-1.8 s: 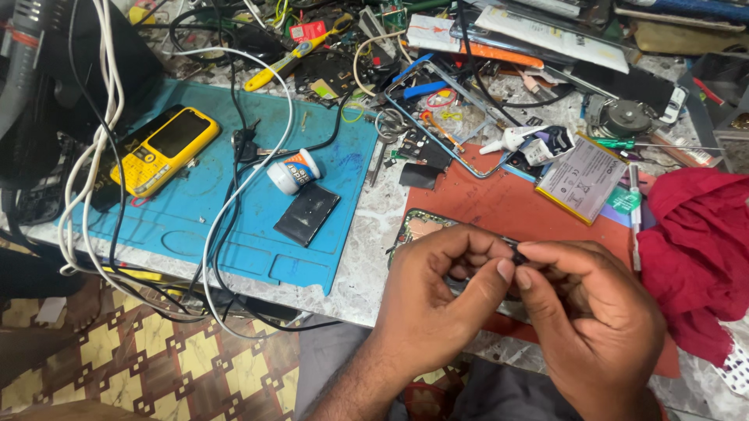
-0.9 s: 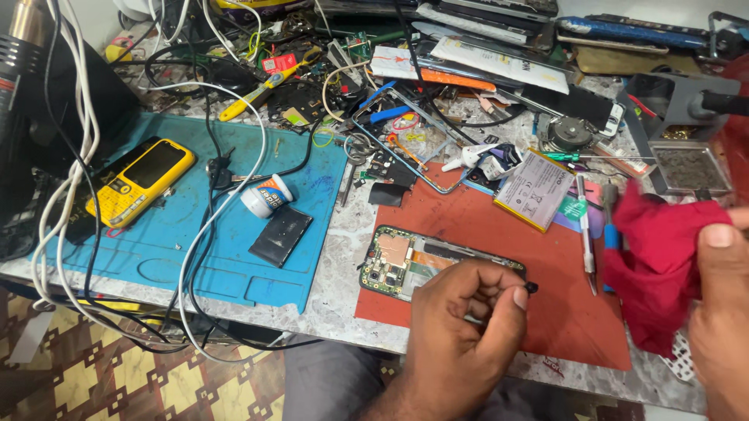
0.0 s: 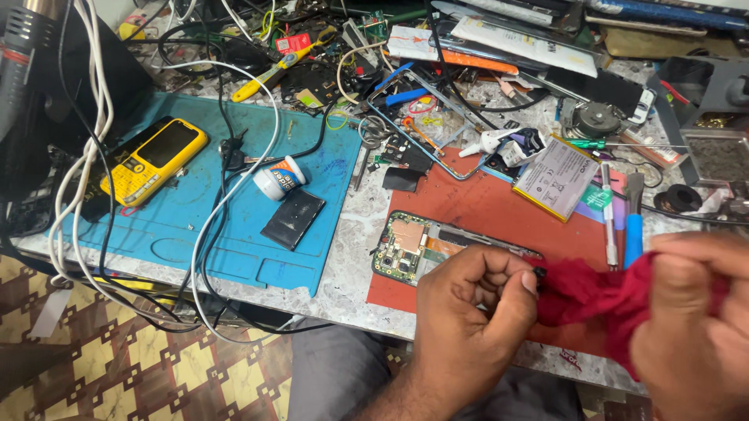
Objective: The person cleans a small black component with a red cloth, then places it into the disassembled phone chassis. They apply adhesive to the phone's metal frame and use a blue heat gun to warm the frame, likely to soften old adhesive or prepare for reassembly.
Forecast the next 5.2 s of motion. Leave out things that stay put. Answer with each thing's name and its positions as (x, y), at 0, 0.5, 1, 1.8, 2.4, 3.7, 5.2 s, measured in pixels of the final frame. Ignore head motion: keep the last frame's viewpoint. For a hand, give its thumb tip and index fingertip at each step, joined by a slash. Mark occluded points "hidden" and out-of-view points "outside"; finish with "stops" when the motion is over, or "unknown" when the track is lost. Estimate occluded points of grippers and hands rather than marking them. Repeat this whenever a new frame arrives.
red cloth: (603, 298) (568, 291) (562, 300) (553, 285) (563, 301) (579, 302) (572, 302)
right hand: (667, 277)/(654, 269) (556, 283)/(577, 271) (576, 287)/(587, 288) (545, 275)/(551, 272) (583, 280)/(596, 280) (553, 279)/(593, 273) (572, 276)/(592, 267)

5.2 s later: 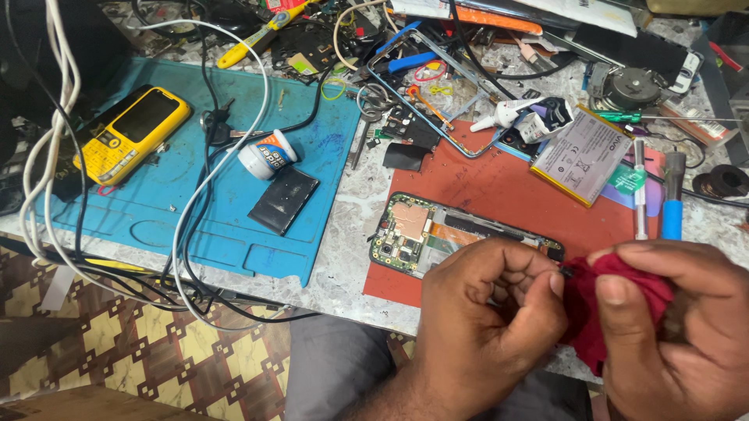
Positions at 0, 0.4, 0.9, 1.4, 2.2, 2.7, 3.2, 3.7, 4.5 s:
small black component: (566, 271) (562, 270) (558, 269) (556, 267) (531, 277) (518, 283) (666, 318) (650, 310) (659, 310)
red cloth: (609, 306) (581, 305) (584, 317) (588, 307) (616, 313) outside outside outside outside
left hand: (559, 280)/(548, 285) (550, 278)/(551, 285) (545, 274)/(547, 278) (543, 272)/(542, 277) (529, 278)/(524, 279) (503, 291)/(504, 291) (640, 322)/(634, 319) (635, 311)/(628, 312) (646, 311)/(633, 309)
right hand: (608, 275)/(635, 264) (567, 272)/(579, 253) (565, 275)/(573, 275) (590, 294)/(636, 281) (645, 294)/(697, 282) outside outside outside outside

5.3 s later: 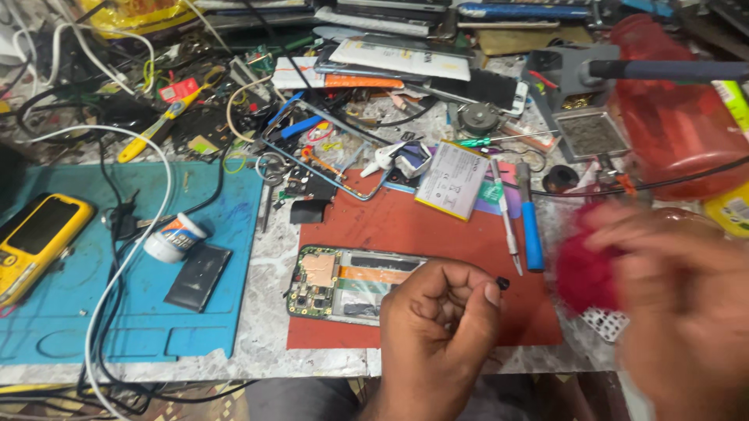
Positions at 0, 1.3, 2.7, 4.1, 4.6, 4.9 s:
small black component: (502, 283) (469, 284) (466, 285) (476, 290) stops
red cloth: (588, 267) (514, 265) (502, 260) stops
left hand: (493, 289)/(490, 293) (462, 288)/(458, 293) (460, 291)/(457, 297) (466, 296)/(454, 297) (468, 298)/(456, 296) (472, 305)/(462, 300)
right hand: (604, 254)/(610, 239) (492, 279)/(507, 271) (503, 288)/(507, 278) (496, 297)/(498, 284) stops

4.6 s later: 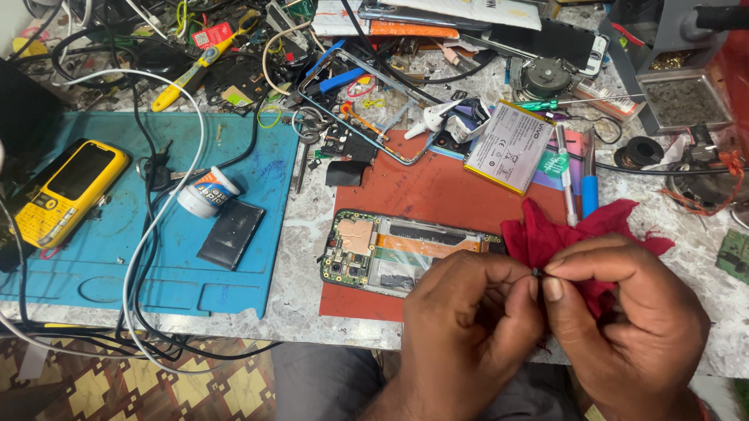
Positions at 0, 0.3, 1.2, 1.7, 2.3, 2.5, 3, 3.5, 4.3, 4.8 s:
small black component: (538, 272) (543, 277) (545, 277) (545, 277) (544, 276) (544, 276) (544, 276) (528, 274) (510, 267) (535, 278)
left hand: (532, 283)/(517, 280) (534, 291)/(525, 286) (541, 293)/(527, 289) (539, 293)/(528, 286) (538, 289)/(526, 287) (537, 289)/(527, 287) (538, 289)/(527, 287) (516, 281)/(507, 277) (494, 274)/(496, 278) (516, 286)/(509, 288)
right hand: (554, 278)/(563, 270) (555, 282)/(562, 271) (557, 283)/(559, 276) (558, 283)/(562, 274) (556, 283)/(560, 273) (556, 282)/(563, 272) (558, 281)/(563, 271) (560, 282)/(569, 274) (558, 269)/(572, 249) (571, 277)/(587, 267)

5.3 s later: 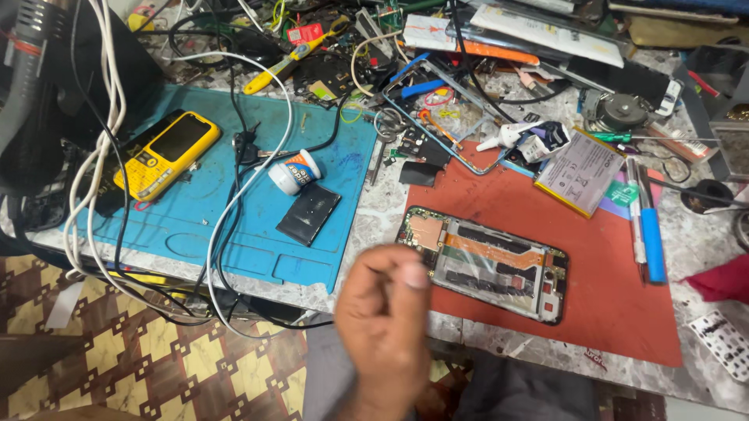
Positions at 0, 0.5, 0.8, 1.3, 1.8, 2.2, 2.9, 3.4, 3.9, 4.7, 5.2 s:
small black component: (498, 273) (399, 249) (412, 243) (490, 238) (524, 253) (503, 252) hidden hidden (457, 265) (462, 262) (465, 260)
disassembled phone chassis: (482, 264) (486, 266) (542, 274) (538, 267) stops
left hand: (419, 272)/(420, 267) (387, 258)/(389, 254) (404, 251)/(407, 249) (475, 248)/(482, 252) (509, 261)/(506, 268) (398, 269)/(423, 238) (401, 250)/(416, 233) (404, 256)/(422, 236) (418, 263)/(433, 260) (420, 261)/(433, 259) (432, 281)/(453, 262)
right hand: (634, 280)/(681, 232) (520, 322)/(532, 235) (589, 305)/(593, 237) (507, 283)/(507, 250) (539, 260)/(540, 252) (513, 256)/(511, 242) (491, 277)/(470, 257) (501, 299)/(474, 270) (478, 276)/(471, 258) (490, 295)/(471, 269) (518, 273)/(479, 252)

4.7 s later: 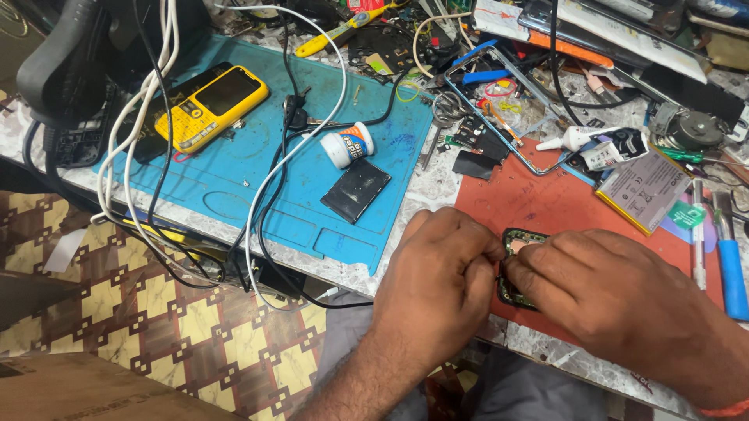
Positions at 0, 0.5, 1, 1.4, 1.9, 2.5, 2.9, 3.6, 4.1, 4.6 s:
disassembled phone chassis: (588, 278) (588, 278) (588, 278) (588, 278) (585, 283) (584, 289) (578, 285) (559, 269) (568, 273) (574, 284)
left hand: (478, 259)/(492, 259) (485, 282)/(511, 265) (486, 283)/(507, 271) (484, 280)/(508, 264) (484, 291)/(514, 273) (484, 282)/(511, 269) (479, 278)/(502, 245) (489, 264)/(495, 214) (493, 269)/(496, 222) (496, 273)/(489, 238)
right hand: (537, 304)/(521, 275) (569, 286)/(533, 259) (555, 284)/(533, 272) (581, 277)/(556, 239) (604, 327)/(623, 238) (629, 343)/(659, 273) (615, 337)/(645, 256) (663, 269)/(611, 277) (663, 267)/(617, 271) (644, 264)/(613, 266)

